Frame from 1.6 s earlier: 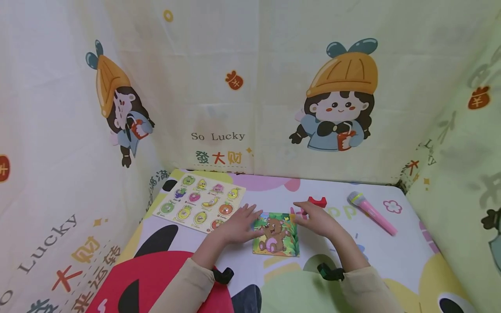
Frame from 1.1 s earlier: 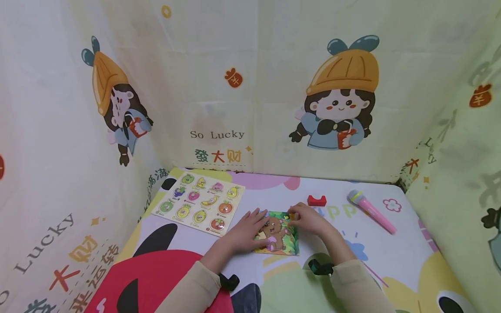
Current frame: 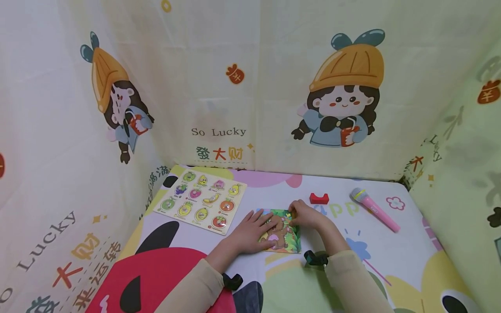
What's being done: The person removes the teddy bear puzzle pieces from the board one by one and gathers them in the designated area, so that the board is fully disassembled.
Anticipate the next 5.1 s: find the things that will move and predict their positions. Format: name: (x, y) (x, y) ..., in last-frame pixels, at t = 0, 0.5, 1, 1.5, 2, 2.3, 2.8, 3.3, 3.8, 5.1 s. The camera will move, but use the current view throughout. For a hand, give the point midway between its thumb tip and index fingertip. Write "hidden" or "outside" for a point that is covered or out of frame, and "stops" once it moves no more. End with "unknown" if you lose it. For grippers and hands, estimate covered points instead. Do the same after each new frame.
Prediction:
green and yellow corner puzzle piece: (288, 215) (288, 214) (288, 214) (288, 215) (288, 216) (289, 217) (289, 213) (298, 211) (328, 211) (353, 218)
right hand: (290, 221) (289, 221) (289, 220) (288, 219) (289, 218) (288, 219) (291, 217) (301, 214) (331, 214) (356, 220)

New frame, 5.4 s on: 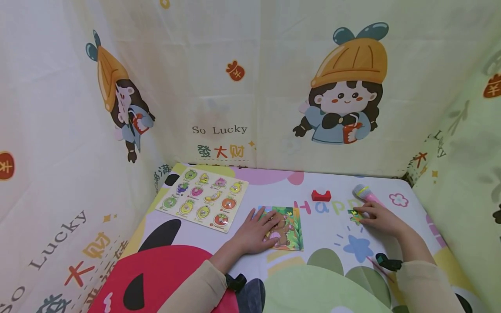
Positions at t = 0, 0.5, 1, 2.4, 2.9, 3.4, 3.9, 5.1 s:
right hand: (359, 218) (360, 218) (357, 214) (288, 214) (287, 216) (285, 220) (284, 216) (284, 213)

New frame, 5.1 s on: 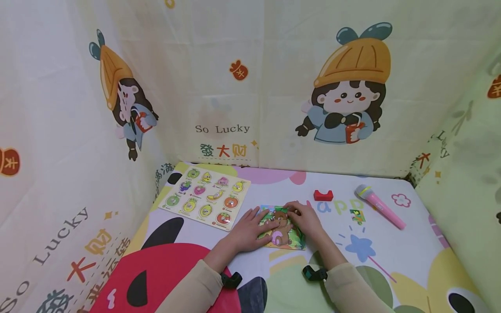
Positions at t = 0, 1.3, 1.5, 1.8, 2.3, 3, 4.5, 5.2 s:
brown and green bear-head puzzle piece: (282, 211) (284, 211) (289, 211) (304, 207) (335, 208) (338, 214) stops
right hand: (286, 212) (286, 213) (291, 210) (309, 207) (339, 209) (342, 215) (290, 211) (275, 214)

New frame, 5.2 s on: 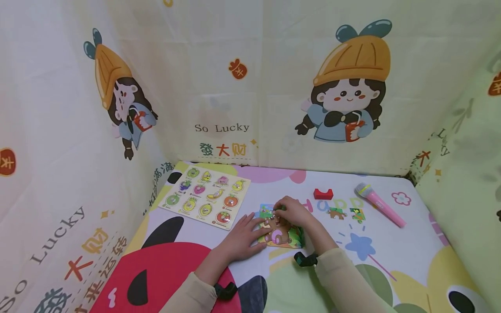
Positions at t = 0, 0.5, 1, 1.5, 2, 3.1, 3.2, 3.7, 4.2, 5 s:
blue and green corner puzzle piece: (267, 212) (267, 212) (266, 212) (266, 212) (265, 211) (265, 211) (265, 211) (266, 210) (266, 210) (296, 204)
right hand: (274, 213) (278, 208) (279, 206) (274, 209) (273, 213) (270, 214) (270, 214) (270, 213) (269, 213) (299, 205)

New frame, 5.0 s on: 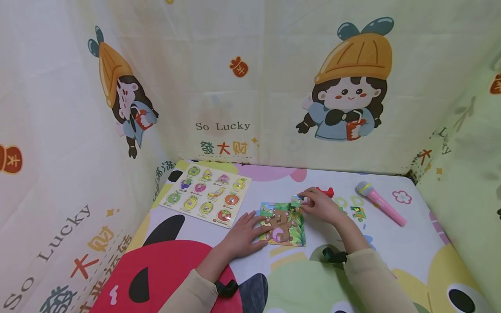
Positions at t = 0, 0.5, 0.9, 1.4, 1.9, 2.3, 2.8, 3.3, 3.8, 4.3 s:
blue and green corner puzzle piece: (297, 203) (318, 207) (321, 211) stops
right hand: (300, 203) (321, 208) (325, 212) (324, 212) (320, 210) (304, 217) (295, 226) stops

